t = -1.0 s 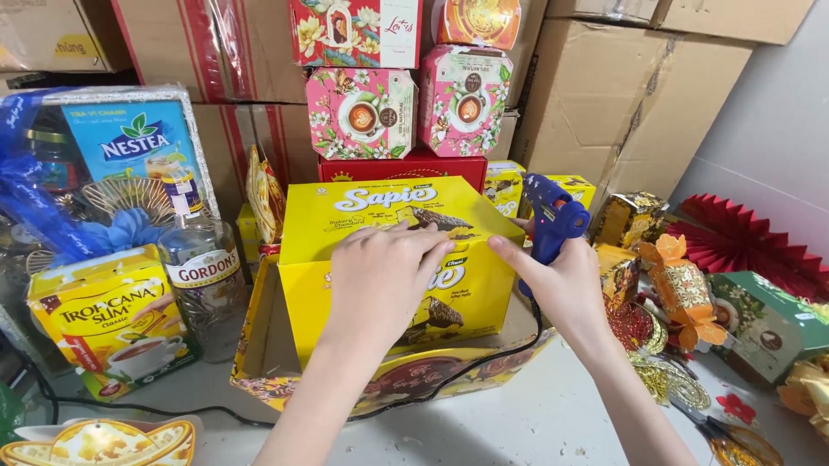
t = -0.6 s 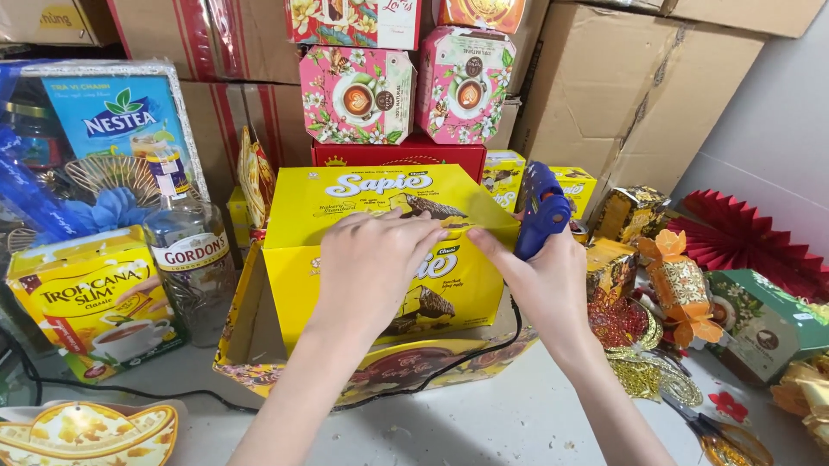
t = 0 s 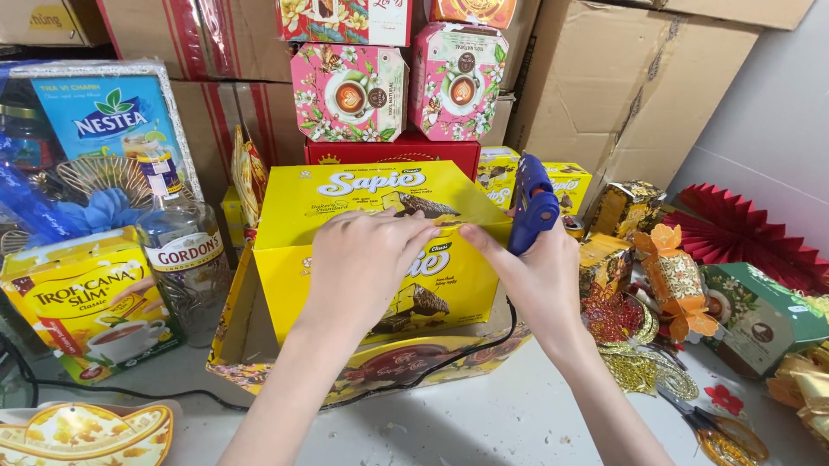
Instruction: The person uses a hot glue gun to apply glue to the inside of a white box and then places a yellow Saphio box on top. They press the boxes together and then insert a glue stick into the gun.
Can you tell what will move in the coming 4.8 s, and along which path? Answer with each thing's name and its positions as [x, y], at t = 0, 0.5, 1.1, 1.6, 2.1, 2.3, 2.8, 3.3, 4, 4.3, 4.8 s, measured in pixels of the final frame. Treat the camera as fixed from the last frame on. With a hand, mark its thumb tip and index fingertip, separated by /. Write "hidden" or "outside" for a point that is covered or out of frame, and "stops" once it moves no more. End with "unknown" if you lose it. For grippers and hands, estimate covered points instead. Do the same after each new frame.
blue hot glue gun: [534, 207] [532, 206] [533, 206] [599, 192] [442, 256] [440, 257] [435, 257] [434, 256] [456, 247] [432, 259] [430, 257]
left hand: [424, 235]/[425, 231] [423, 237]/[426, 232] [428, 234]/[429, 229] [328, 207]/[330, 171] [312, 212]/[338, 205] [303, 221]/[337, 221] [307, 231]/[332, 221] [307, 236]/[332, 229] stops
right hand: [460, 230]/[513, 196] [461, 229]/[515, 201] [465, 230]/[515, 204] [562, 189]/[547, 191] [458, 260]/[420, 280] [455, 256]/[419, 285] [455, 251]/[414, 287] [453, 250]/[417, 292] [465, 238]/[426, 288] [438, 252]/[407, 303] [439, 248]/[398, 292]

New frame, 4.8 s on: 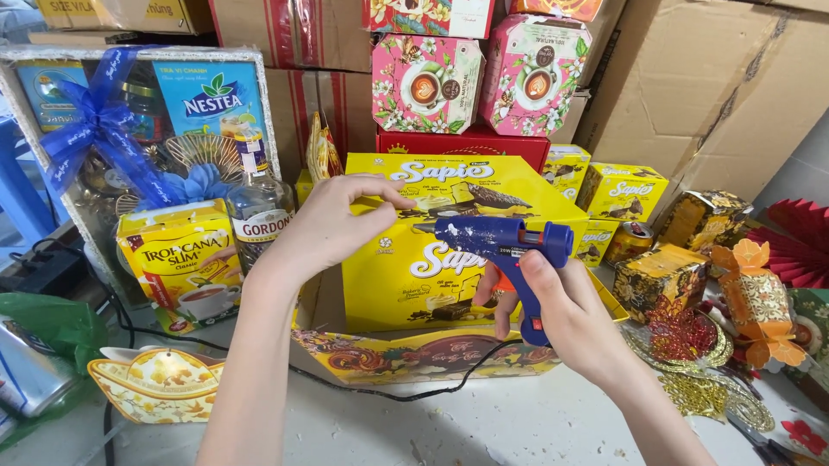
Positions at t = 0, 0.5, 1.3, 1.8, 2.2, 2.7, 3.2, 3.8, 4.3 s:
blue hot glue gun: [510, 247] [508, 249] [510, 247] [505, 251] [509, 250] [504, 252] [523, 242] [524, 238] [710, 266]
left hand: [390, 213]/[412, 213] [390, 213]/[412, 210] [392, 214]/[413, 211] [392, 209]/[412, 215] [392, 209]/[414, 214] [392, 208]/[416, 212] [392, 208]/[416, 212] [392, 207]/[416, 211] [309, 114]/[373, 130]
right hand: [523, 239]/[473, 280] [523, 238]/[478, 290] [522, 237]/[482, 294] [522, 250]/[489, 289] [524, 251]/[488, 285] [519, 254]/[481, 276] [535, 243]/[498, 282] [543, 243]/[500, 254] [649, 307]/[642, 267]

